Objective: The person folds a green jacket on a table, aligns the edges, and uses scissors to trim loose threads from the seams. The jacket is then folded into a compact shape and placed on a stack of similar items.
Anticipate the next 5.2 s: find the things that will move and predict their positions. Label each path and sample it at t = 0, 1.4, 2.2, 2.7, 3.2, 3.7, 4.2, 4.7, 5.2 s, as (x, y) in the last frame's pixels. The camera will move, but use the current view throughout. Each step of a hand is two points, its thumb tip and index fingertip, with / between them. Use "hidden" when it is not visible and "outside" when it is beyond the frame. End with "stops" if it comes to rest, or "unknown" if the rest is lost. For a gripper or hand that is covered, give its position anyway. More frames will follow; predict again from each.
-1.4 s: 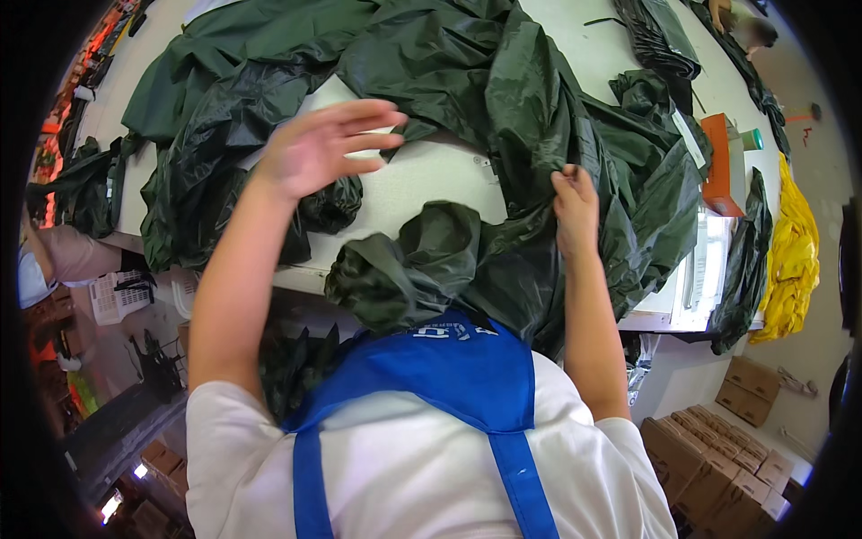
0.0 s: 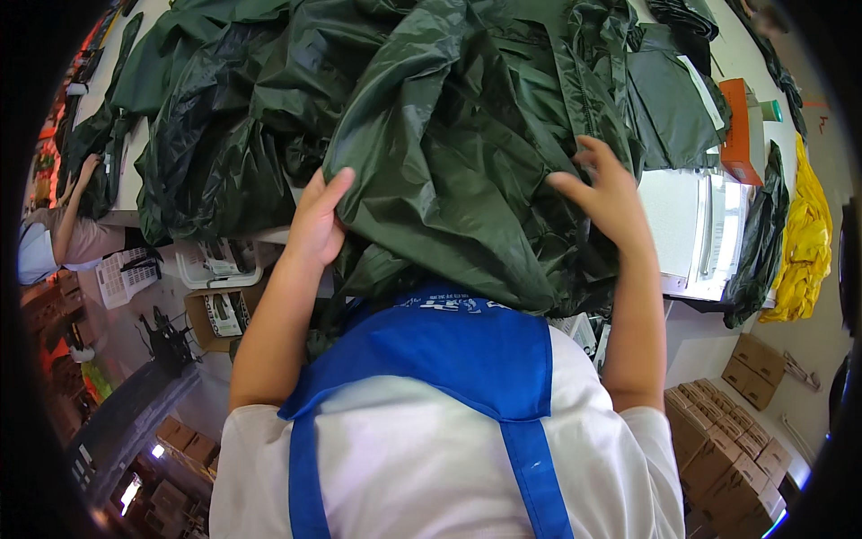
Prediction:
green rain jacket: (458, 162) (460, 184) (461, 171) (463, 133) (410, 136) (392, 133) (385, 118) (376, 129) (331, 120)
small thread snips: hidden (647, 297) hidden hidden hidden hidden (498, 263) (496, 145) (482, 2)
left hand: (350, 172)/(358, 152) (418, 292)/(414, 306) (387, 282)/(396, 258) (478, 81)/(499, 58) (225, 212)/(205, 196) (235, 224)/(220, 186) (425, 128)/(434, 95) (392, 215)/(398, 125) (396, 118)/(407, 86)
right hand: (561, 175)/(573, 160) (606, 256)/(618, 254) (609, 209)/(631, 188) (608, 182)/(608, 179) (666, 121)/(662, 106) (726, 40)/(718, 33) (497, 270)/(478, 236) (456, 41)/(396, 30) (470, 42)/(432, 16)

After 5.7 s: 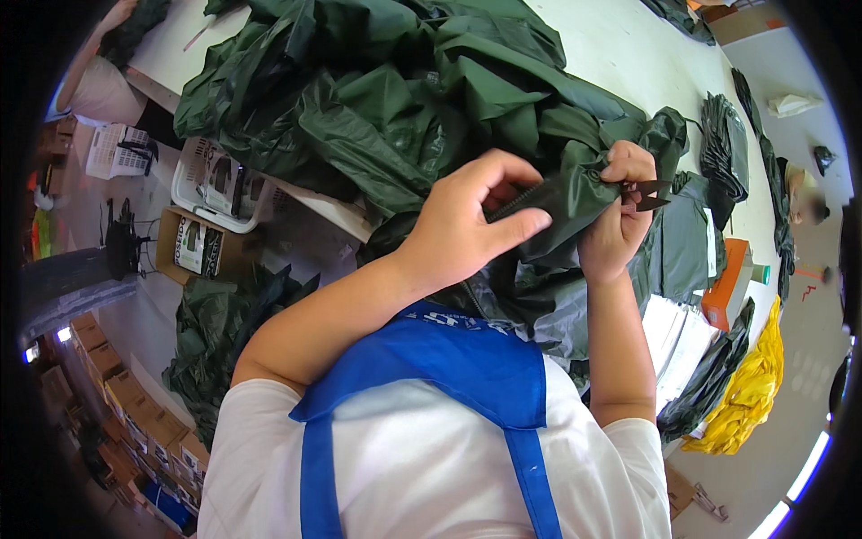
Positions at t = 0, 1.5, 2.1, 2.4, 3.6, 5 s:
green rain jacket: (465, 135) (414, 153) (414, 155) (418, 151) (459, 126) (540, 136)
small thread snips: (645, 195) (436, 211) (432, 235) (429, 238) (470, 212) (612, 214)
left hand: (542, 224)/(537, 185) (365, 185)/(352, 163) (365, 172)/(356, 162) (361, 173)/(354, 168) (427, 153)/(427, 143) (535, 250)/(540, 234)
right hand: (600, 185)/(604, 172) (416, 227)/(422, 225) (416, 251)/(427, 240) (416, 254)/(424, 242) (452, 213)/(451, 193) (579, 192)/(589, 212)

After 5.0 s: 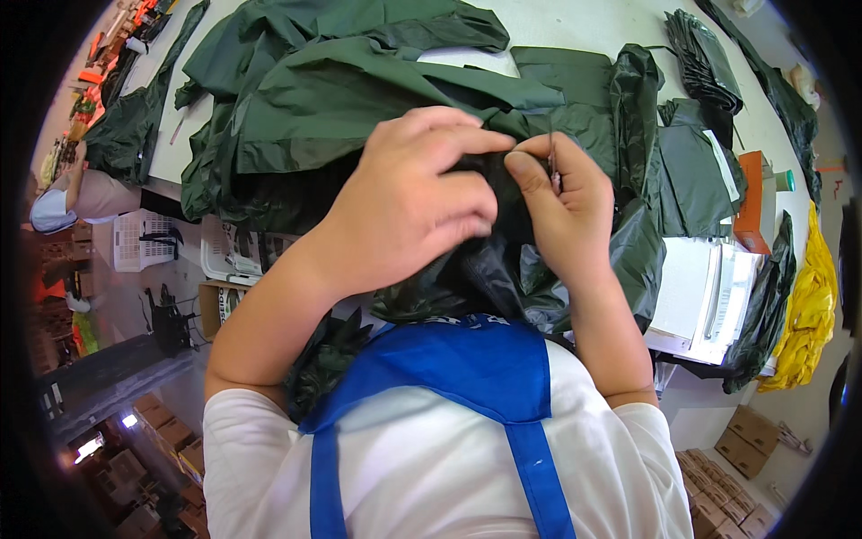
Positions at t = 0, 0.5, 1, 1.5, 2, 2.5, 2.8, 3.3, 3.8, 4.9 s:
green rain jacket: (444, 121) (476, 189) (508, 144) (489, 148) (472, 143) (478, 146) (486, 161) (536, 208) (533, 203) (543, 207)
small thread snips: (554, 166) (649, 255) (613, 212) (543, 144) (420, 61) (577, 181) (626, 235) (666, 290) (656, 266) (658, 285)
left hand: (478, 229)/(472, 212) (285, 70)/(306, 61) outside (306, 46)/(318, 6) (358, 80)/(373, 29) outside outside (323, 148)/(304, 132) (583, 243)/(580, 229) (578, 245)/(566, 239)
right hand: (509, 157)/(531, 173) (642, 251)/(654, 253) (746, 86)/(755, 71) (645, 257)/(651, 240) (403, 85)/(411, 91) (578, 146)/(585, 154) (667, 227)/(671, 234) (670, 289)/(673, 290) (647, 269)/(651, 266) (648, 283)/(652, 280)

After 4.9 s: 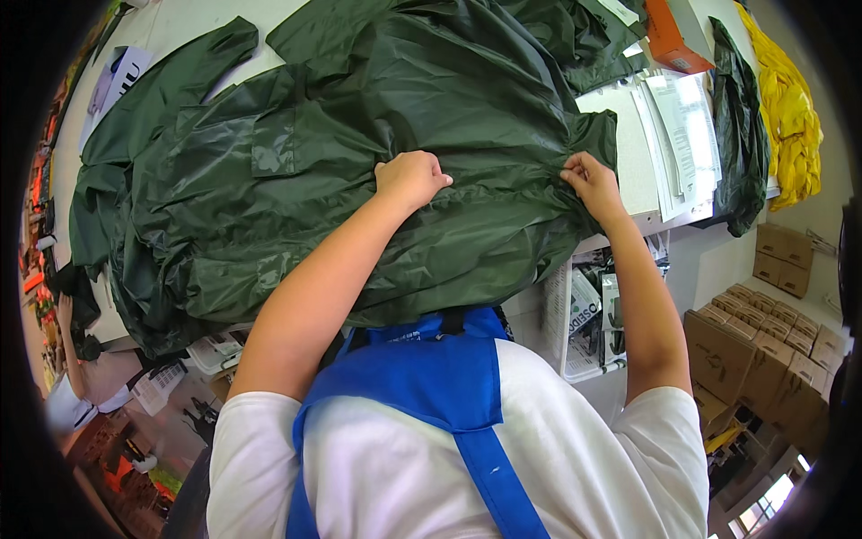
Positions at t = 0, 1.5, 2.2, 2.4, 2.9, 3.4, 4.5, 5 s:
green rain jacket: (384, 168) (379, 169) (381, 170) (371, 179) (330, 196) (302, 207) (288, 216) (298, 198)
small thread snips: (578, 171) (480, 162) (478, 161) (480, 159) (403, 198) (303, 258) (334, 276) (280, 79)
left hand: (446, 183)/(429, 184) (353, 202)/(345, 201) (354, 201)/(341, 202) (331, 211)/(320, 201) (302, 275)/(288, 259) (263, 232)/(263, 228) (306, 299)/(275, 275) (178, 234)/(179, 233)
right hand: (563, 175)/(568, 168) (471, 174)/(473, 165) (469, 177)/(478, 167) (474, 177)/(485, 166) (335, 249)/(325, 230) (297, 273)/(289, 257) (322, 280)/(324, 271) (266, 103)/(275, 89)

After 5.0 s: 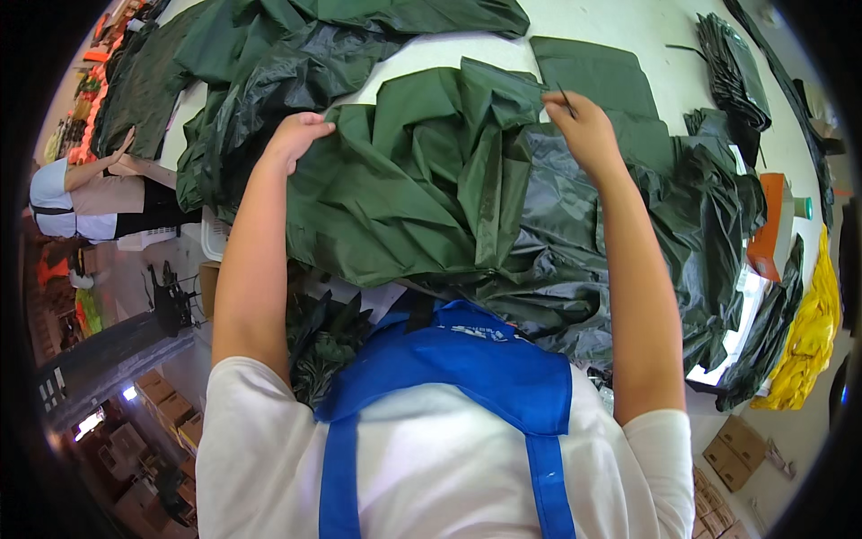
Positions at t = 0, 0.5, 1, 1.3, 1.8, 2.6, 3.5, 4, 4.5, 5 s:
green rain jacket: (498, 195) (438, 179) (504, 178) (534, 196) (548, 247) (547, 260) (538, 242) (489, 204) (481, 218) (493, 242)
small thread snips: (567, 102) (647, 165) (718, 247) (721, 275) (711, 262) (683, 230) (562, 194) (597, 206) hidden hidden
left hand: (335, 123)/(332, 123) (319, 218)/(299, 208) (279, 227)/(261, 226) (296, 200)/(277, 156) (589, 210)/(591, 193) (567, 189)/(550, 204) (553, 288)/(548, 283) (550, 301)/(546, 293) (333, 141)/(318, 129) (272, 215)/(262, 214)
right hand: (547, 110)/(550, 102) (554, 86)/(559, 76) (697, 234)/(702, 221) (702, 262)/(703, 249) (688, 311)/(689, 285) (638, 228)/(636, 221) (582, 219)/(594, 208) (571, 207)/(621, 166) (677, 269)/(682, 265) (680, 330)/(685, 314)

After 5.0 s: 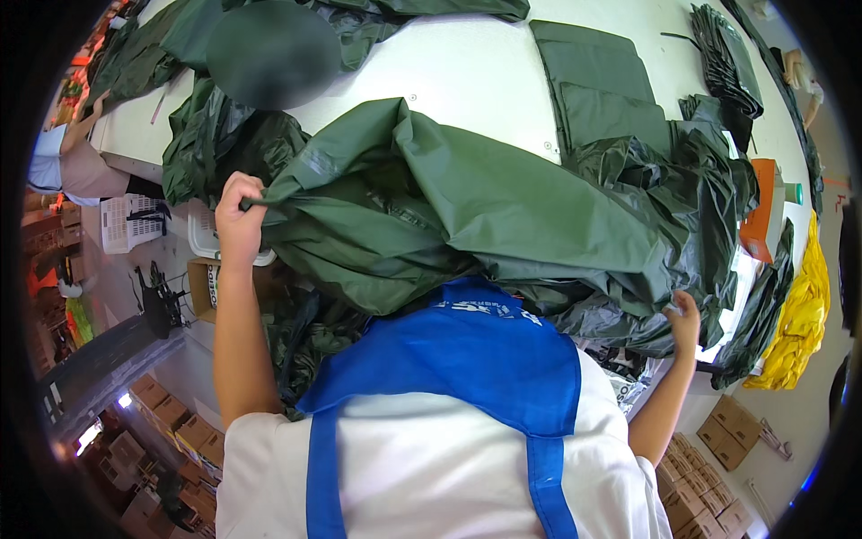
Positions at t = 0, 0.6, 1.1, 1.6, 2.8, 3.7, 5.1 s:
green rain jacket: (498, 222) (477, 242) (524, 180) (554, 170) (597, 171) (605, 214) (633, 85)
small thread snips: hidden (572, 177) (820, 184) hidden hidden hidden hidden
left hand: (268, 202)/(258, 201) (328, 317)/(325, 340) (306, 217)/(304, 192) (169, 120)/(186, 90) outside outside unknown
right hand: (678, 306)/(681, 291) (561, 194)/(558, 190) (812, 158)/(809, 149) unknown

